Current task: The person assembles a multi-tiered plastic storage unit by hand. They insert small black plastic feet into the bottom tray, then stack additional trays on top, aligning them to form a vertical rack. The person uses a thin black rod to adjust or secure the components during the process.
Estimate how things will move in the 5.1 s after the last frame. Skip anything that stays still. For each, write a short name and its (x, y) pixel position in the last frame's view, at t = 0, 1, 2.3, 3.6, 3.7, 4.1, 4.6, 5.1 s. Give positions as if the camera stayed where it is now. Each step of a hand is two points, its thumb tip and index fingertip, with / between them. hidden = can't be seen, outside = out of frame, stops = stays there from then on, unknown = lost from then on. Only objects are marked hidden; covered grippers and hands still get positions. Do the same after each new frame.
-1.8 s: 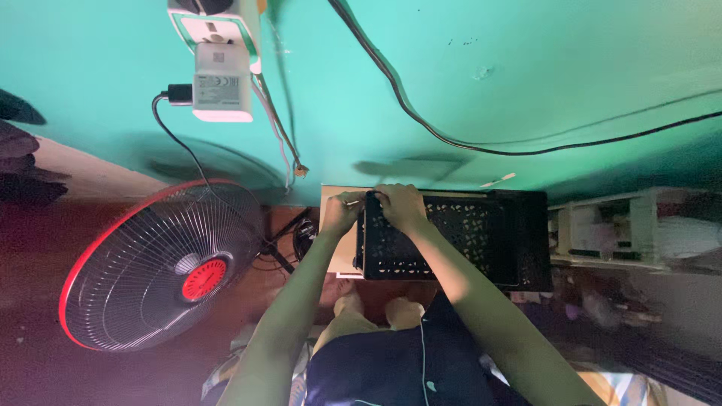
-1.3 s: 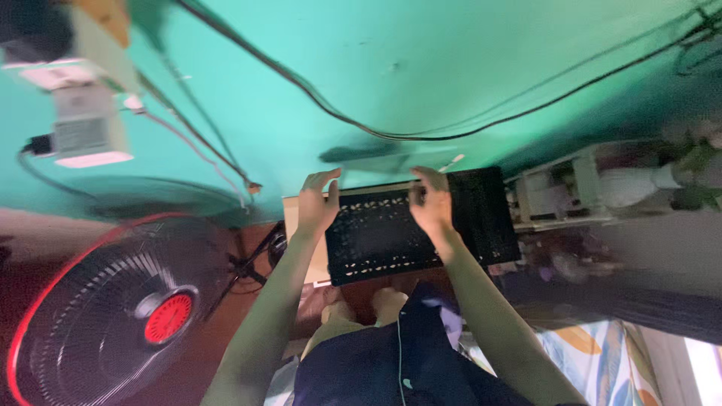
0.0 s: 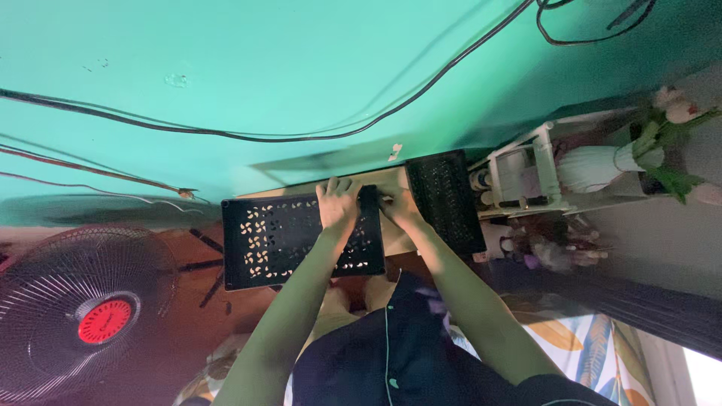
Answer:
black perforated plastic tray rack: (302, 239) (299, 225) (306, 237) (300, 216) (299, 216) (298, 220) (300, 216) (301, 215)
left hand: (352, 197)/(358, 185) (366, 217)/(362, 188) (368, 240)/(370, 209) (362, 210)/(357, 180) (359, 209)/(355, 180) (253, 216)/(249, 209) (217, 241)/(180, 224) (209, 218)/(175, 203)
right hand: (378, 198)/(373, 187) (369, 206)/(390, 176) (374, 153)/(392, 143) (376, 200)/(392, 182) (374, 203)/(392, 184) (303, 233)/(293, 212) (296, 242)/(284, 218) (301, 236)/(292, 210)

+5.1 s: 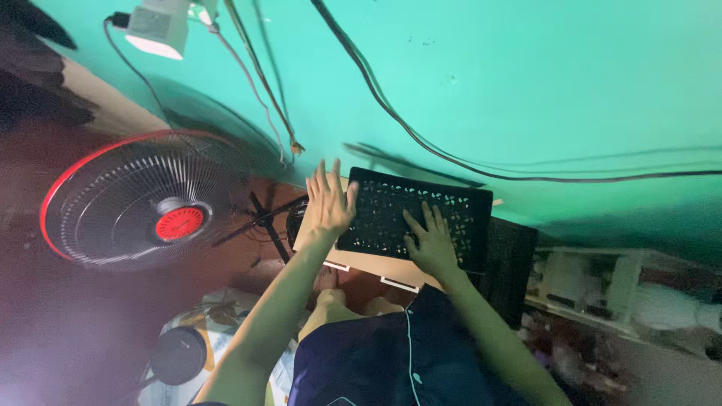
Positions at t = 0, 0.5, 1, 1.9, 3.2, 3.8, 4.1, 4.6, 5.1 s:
black perforated plastic tray rack: (413, 220) (423, 231) (421, 238) (414, 226) (406, 232) (408, 230) (404, 221) (411, 224) (412, 218)
left hand: (356, 186)/(335, 160) (385, 161)/(374, 160) (385, 171)/(373, 176) (380, 205)/(372, 180) (431, 263)/(439, 223) (362, 198)/(357, 181) (346, 196)/(344, 193) (356, 198)/(354, 194) (356, 193)/(355, 189)
right hand: (405, 238)/(406, 213) (418, 250)/(412, 222) (418, 254)/(410, 229) (406, 237)/(411, 216) (496, 203)/(508, 207) (469, 255)/(464, 253) (473, 244)/(465, 242) (478, 251)/(468, 260) (481, 243)/(471, 247)

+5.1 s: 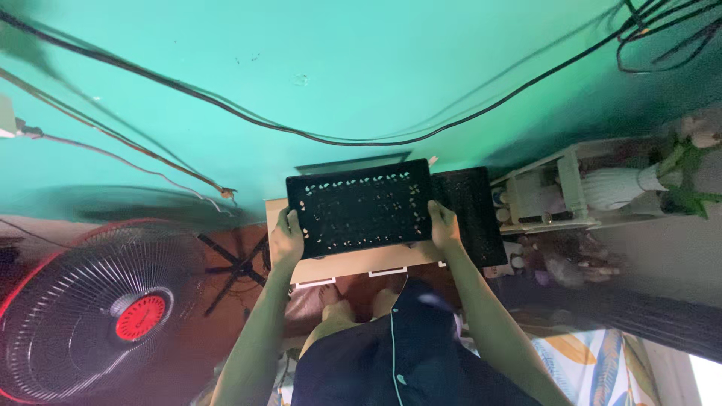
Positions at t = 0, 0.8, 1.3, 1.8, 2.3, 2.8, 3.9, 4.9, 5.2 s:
black perforated plastic tray rack: (361, 209) (357, 227) (357, 227) (357, 227) (357, 227) (357, 227) (359, 218) stops
thin black rod: hidden hidden hidden hidden (454, 220) (478, 223) (501, 241) (478, 234) (482, 235)
left hand: (292, 213)/(293, 209) (474, 259)/(477, 246) (481, 280)/(477, 276) (465, 248)/(461, 236) (466, 249)/(458, 235) (480, 247)/(474, 234) (423, 247)/(409, 218) (433, 260)/(414, 217) (434, 259)/(415, 217)
right hand: (430, 203)/(427, 210) (496, 266)/(488, 259) (511, 283)/(503, 277) (484, 246)/(490, 234) (468, 243)/(475, 244) (480, 245)/(482, 242) (473, 236)/(478, 241) (455, 239)/(463, 240) (455, 241)/(460, 239)

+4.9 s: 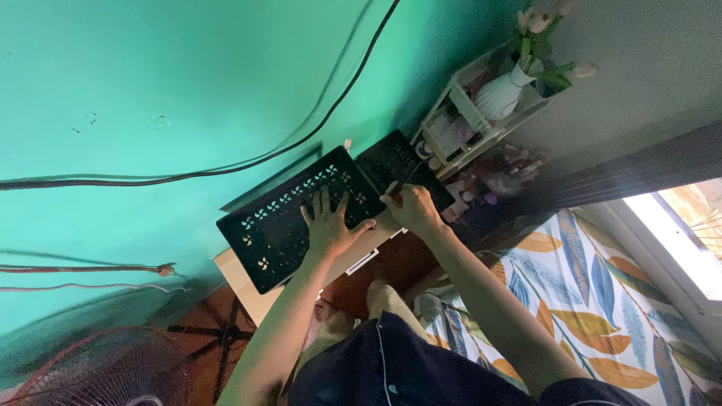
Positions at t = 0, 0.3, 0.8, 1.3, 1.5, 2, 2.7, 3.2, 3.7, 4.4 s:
thin black rod: (402, 184) (403, 183) (399, 185) (396, 193) stops
left hand: (375, 225)/(344, 194) (374, 224)/(345, 194) (371, 224)/(344, 195) (372, 226)/(344, 197) (372, 224)/(345, 195) (372, 225)/(344, 195) (373, 223)/(345, 194) (372, 221)/(343, 192) (371, 220)/(343, 193) (405, 237)/(403, 230)
right hand: (383, 197)/(392, 195) (383, 198)/(388, 195) (383, 199)/(387, 193) (382, 198)/(388, 192) (381, 194)/(388, 190) (407, 159)/(398, 183) (407, 162)/(403, 187) (407, 166)/(397, 188) (392, 168)/(406, 181) (434, 218)/(426, 222)

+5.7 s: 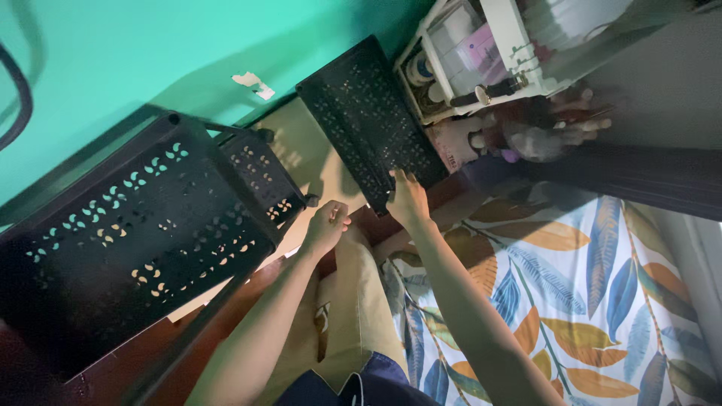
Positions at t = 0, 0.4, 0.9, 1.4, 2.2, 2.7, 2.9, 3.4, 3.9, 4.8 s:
black perforated plastic tray rack: (133, 242) (133, 242) (133, 242) (108, 226) (95, 277) (86, 277) (87, 277) (94, 272) (87, 282) (89, 274)
thin black rod: (359, 152) (371, 180) (353, 175) (323, 138) (224, 74) (134, 88) (122, 87) (145, 121) (71, 72) (246, 55)
left hand: (344, 208)/(347, 211) (339, 220)/(344, 222) (223, 257)/(245, 240) (217, 220)/(199, 177) (220, 226)/(176, 176) (216, 228)/(174, 175) (214, 228)/(173, 174) (219, 228)/(177, 175) (217, 231)/(172, 175) (221, 222)/(173, 165)
right hand: (395, 194)/(394, 171) (387, 218)/(390, 202) (346, 219)/(355, 202) (326, 181)/(344, 152) (201, 122)/(205, 107) (153, 147)/(151, 127) (158, 145)/(159, 127) (153, 151)/(144, 137) (147, 164)/(114, 59) (215, 73)/(223, 79)

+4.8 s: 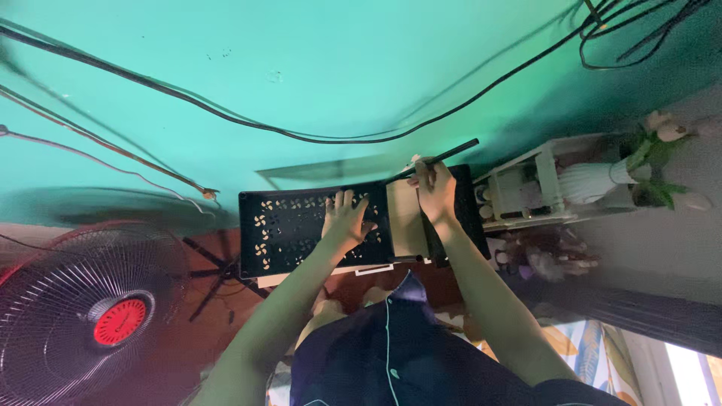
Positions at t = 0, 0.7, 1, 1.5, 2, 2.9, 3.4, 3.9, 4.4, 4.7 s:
black perforated plastic tray rack: (315, 230) (316, 230) (315, 231) (318, 228) (316, 230) (316, 230) (318, 229) (317, 228) (329, 227) (329, 227)
thin black rod: (430, 161) (392, 163) (388, 166) (391, 166) (389, 169) (391, 169) (392, 162) (388, 149) stops
left hand: (375, 227)/(366, 194) (374, 227)/(364, 194) (373, 226)/(363, 194) (376, 225)/(367, 194) (374, 226)/(365, 194) (376, 227)/(367, 194) (376, 244)/(367, 195) (383, 232)/(364, 191) (431, 278)/(426, 277) (415, 282)/(404, 289)
right hand: (419, 164)/(417, 167) (384, 172)/(386, 168) (400, 142)/(388, 160) (398, 134)/(394, 159) (393, 133)/(399, 157) (396, 137)/(401, 162) (410, 144)/(392, 154) (427, 251)/(420, 250) (439, 282)/(433, 281) (439, 280)/(434, 280)

